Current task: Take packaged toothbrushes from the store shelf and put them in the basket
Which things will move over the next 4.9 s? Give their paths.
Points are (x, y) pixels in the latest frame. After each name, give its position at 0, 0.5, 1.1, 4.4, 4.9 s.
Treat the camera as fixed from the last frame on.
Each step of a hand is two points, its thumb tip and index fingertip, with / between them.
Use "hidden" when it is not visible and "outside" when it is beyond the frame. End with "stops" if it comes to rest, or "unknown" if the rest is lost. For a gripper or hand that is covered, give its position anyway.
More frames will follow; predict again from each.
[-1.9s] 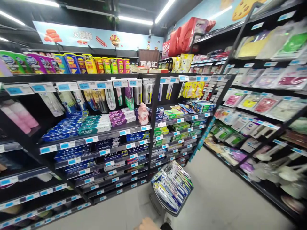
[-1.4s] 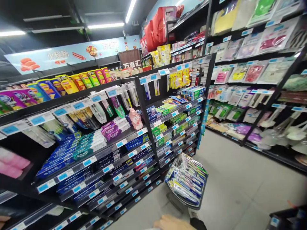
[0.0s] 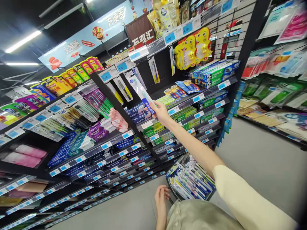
blue toothbrush in white and clear pack: (141, 93) (136, 88) (132, 84) hidden hidden
left hand: (163, 187)/(166, 187) (164, 186)/(166, 187) (157, 192)/(160, 193) unknown
right hand: (149, 101)/(146, 104) (140, 92)/(139, 98) (133, 84)/(133, 91) (183, 167)/(182, 164) unknown

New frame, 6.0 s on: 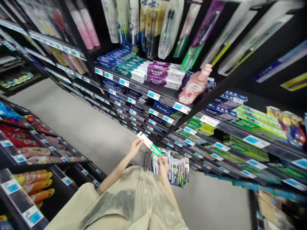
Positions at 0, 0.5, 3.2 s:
toothbrush in green and white pack: (150, 144) (136, 147) (183, 33)
left hand: (144, 142)/(144, 142) (129, 141)/(131, 142) (110, 146)/(112, 147)
right hand: (158, 158)/(159, 157) (142, 156)/(143, 154) (159, 59)/(163, 59)

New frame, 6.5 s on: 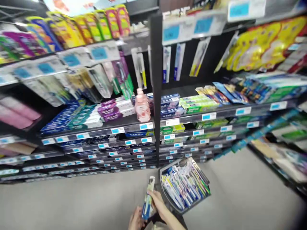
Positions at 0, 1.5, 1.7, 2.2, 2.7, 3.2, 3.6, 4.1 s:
toothbrush in light green and blue pack: (149, 198) (123, 191) (121, 193) (116, 197) (124, 196) (127, 195) (126, 188) (130, 186)
left hand: (140, 205)/(145, 210) (118, 213)/(125, 202) (115, 219)/(125, 209) (113, 223)/(124, 214) (118, 216)/(129, 219) (123, 217)/(133, 214) (130, 213)/(134, 208) (131, 210)/(135, 202)
right hand: (148, 191)/(150, 199) (121, 205)/(127, 201) (119, 209)/(124, 202) (121, 206)/(124, 203) (119, 212)/(124, 198) (121, 205)/(127, 196) (119, 207)/(125, 196) (126, 208)/(127, 205)

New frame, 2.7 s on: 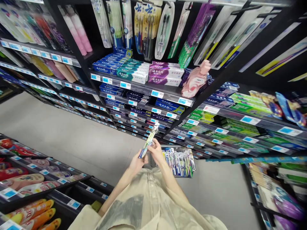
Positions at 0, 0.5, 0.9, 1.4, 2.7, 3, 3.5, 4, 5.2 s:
toothbrush in light green and blue pack: (149, 140) (151, 140) (151, 136) (154, 136) (259, 118) (272, 115) (196, 122) (131, 105) (96, 32)
left hand: (142, 149)/(148, 154) (146, 150)/(149, 153) (148, 152)/(148, 151) (151, 150)/(151, 148) (173, 149)/(169, 149) (181, 152)/(177, 152) (170, 153)/(171, 156) (120, 143)/(124, 146) unknown
right hand: (147, 146)/(149, 141) (147, 143)/(150, 141) (145, 144)/(148, 141) (150, 147)/(147, 147) (233, 130)/(222, 128) (243, 129)/(230, 126) (196, 133)/(193, 132) (142, 115)/(143, 115) (104, 45)/(109, 47)

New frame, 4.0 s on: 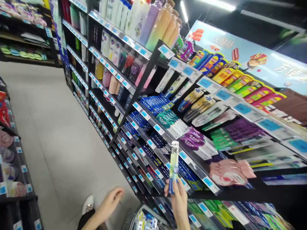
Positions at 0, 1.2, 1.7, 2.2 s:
toothbrush in light green and blue pack: (174, 167) (170, 89) (171, 83) (172, 78)
right hand: (175, 182)/(172, 179) (169, 99)/(170, 99) (169, 91)/(168, 94) (165, 106)/(165, 107)

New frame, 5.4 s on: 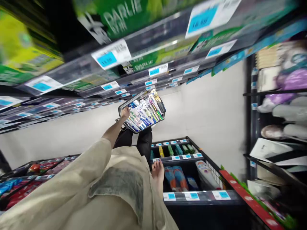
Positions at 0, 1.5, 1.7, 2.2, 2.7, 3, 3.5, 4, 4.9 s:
pink toothbrush pack with green label: hidden (38, 192) outside outside outside outside outside hidden hidden
left hand: (130, 110)/(130, 110) (6, 186)/(20, 175) outside outside outside outside outside outside outside
right hand: (159, 160)/(159, 160) (50, 200)/(58, 190) (12, 222)/(3, 227) outside outside outside outside unknown

